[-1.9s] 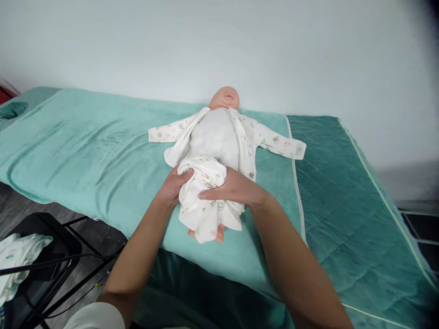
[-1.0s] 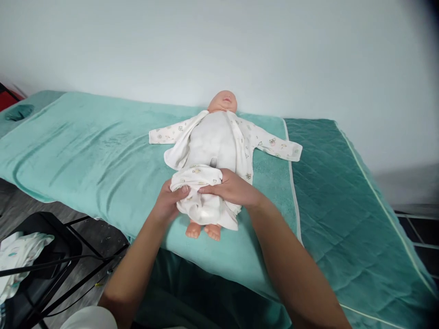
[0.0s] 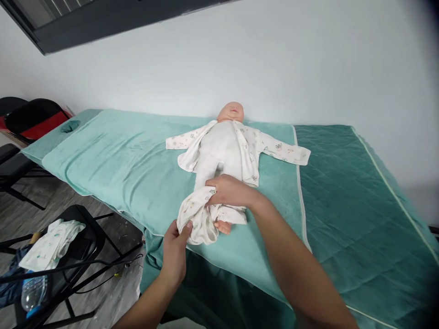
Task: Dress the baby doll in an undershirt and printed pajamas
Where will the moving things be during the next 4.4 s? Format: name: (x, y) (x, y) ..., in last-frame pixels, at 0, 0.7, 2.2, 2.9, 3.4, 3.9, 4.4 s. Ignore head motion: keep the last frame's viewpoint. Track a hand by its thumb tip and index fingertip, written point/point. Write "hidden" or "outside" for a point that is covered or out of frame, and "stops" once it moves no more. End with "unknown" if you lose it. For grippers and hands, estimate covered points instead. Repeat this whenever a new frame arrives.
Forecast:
white printed pajama pants: (206, 216) (205, 204) (211, 191) stops
white printed pajama top: (241, 147) (241, 147) (241, 147) (237, 142) (232, 141) (235, 151) (228, 141)
left hand: (192, 221)/(193, 216) (189, 201)/(190, 196) (184, 168)/(186, 167) (194, 142)/(196, 144) (191, 141)/(187, 144) (178, 146)/(174, 144) (194, 150)/(193, 149)
right hand: (205, 204)/(212, 199) (202, 200)/(201, 192) (239, 153)/(242, 156) (250, 149)/(252, 152) (257, 150)/(264, 159) unknown

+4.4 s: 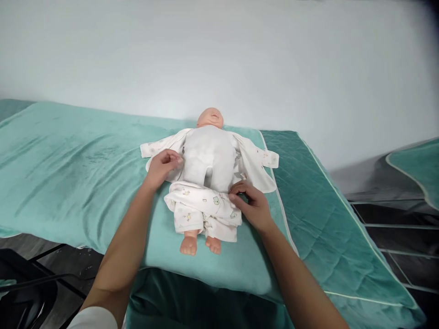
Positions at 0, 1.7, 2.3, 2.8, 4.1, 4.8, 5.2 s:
white printed pajama pants: (204, 209) (208, 192) (206, 195) stops
left hand: (179, 161)/(177, 160) (179, 156)/(174, 160) (185, 165)/(184, 165) (189, 165)/(187, 161) (190, 166)/(190, 156) (187, 157)/(191, 153) (198, 163)/(195, 160)
right hand: (229, 194)/(232, 197) (244, 147)/(245, 163) (227, 172)/(230, 171) (227, 168)/(231, 162) (225, 168)/(230, 167) (234, 161)/(234, 159) (223, 163)/(225, 164)

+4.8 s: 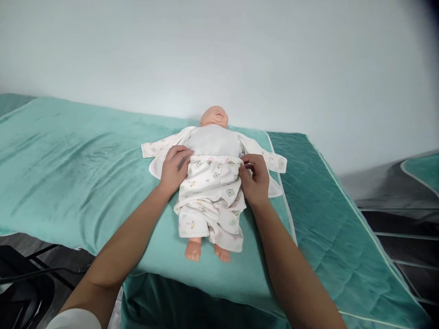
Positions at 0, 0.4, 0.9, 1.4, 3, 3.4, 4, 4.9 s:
left hand: (189, 160)/(194, 156) (202, 166)/(198, 162) (194, 138)/(190, 140) (190, 150)/(190, 150) (189, 162)/(190, 156) (189, 162)/(191, 158) (193, 162)/(193, 157) (202, 158)/(203, 150)
right hand: (240, 165)/(240, 163) (228, 167)/(230, 168) (228, 143)/(232, 146) (235, 154)/(237, 156) (235, 164)/(236, 161) unknown

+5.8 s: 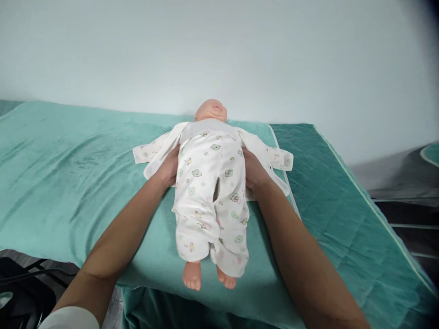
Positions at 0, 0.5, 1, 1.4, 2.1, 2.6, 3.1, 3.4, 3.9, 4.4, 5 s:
white printed pajama pants: (212, 198) (212, 200) (211, 201) (212, 201) (211, 202) (211, 202) (211, 198) (209, 199) (207, 201) (206, 203) (208, 188)
left hand: (197, 150)/(196, 145) (195, 149)/(197, 144) (195, 147)/(197, 143) (195, 146)/(198, 144) (192, 146)/(196, 148) (188, 141)/(199, 148) unknown
right hand: (224, 151)/(219, 146) (225, 151)/(221, 147) (225, 149)/(222, 149) (223, 151)/(221, 149) (221, 155)/(221, 155) (224, 150)/(222, 151) (225, 149)/(224, 152) (237, 148)/(233, 148) (226, 144)/(226, 140) (219, 146)/(225, 150) (213, 124)/(222, 134)

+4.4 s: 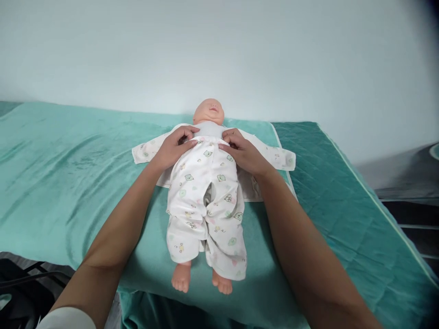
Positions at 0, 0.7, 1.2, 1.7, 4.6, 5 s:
white printed pajama pants: (206, 204) (208, 189) (209, 187) (208, 185) stops
baby doll: (206, 167) (206, 167) (206, 167) (206, 167) (207, 158) (208, 159)
left hand: (197, 141)/(191, 143) (195, 121)/(190, 124) (191, 123)/(191, 121) (187, 138)/(195, 133) unknown
right hand: (218, 145)/(225, 150) (213, 122)/(223, 133) (216, 120)/(226, 130) (226, 132)/(219, 131) (220, 153)/(218, 150) (222, 151)/(222, 154)

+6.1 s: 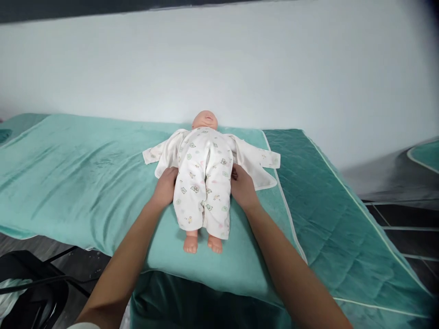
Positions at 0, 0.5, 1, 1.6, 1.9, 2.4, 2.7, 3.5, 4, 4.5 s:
white printed pajama pants: (204, 180) (205, 174) (206, 177) (205, 178) (206, 177) (204, 176) (202, 182) (205, 189) stops
right hand: (227, 173)/(223, 165) (214, 184)/(212, 177) unknown

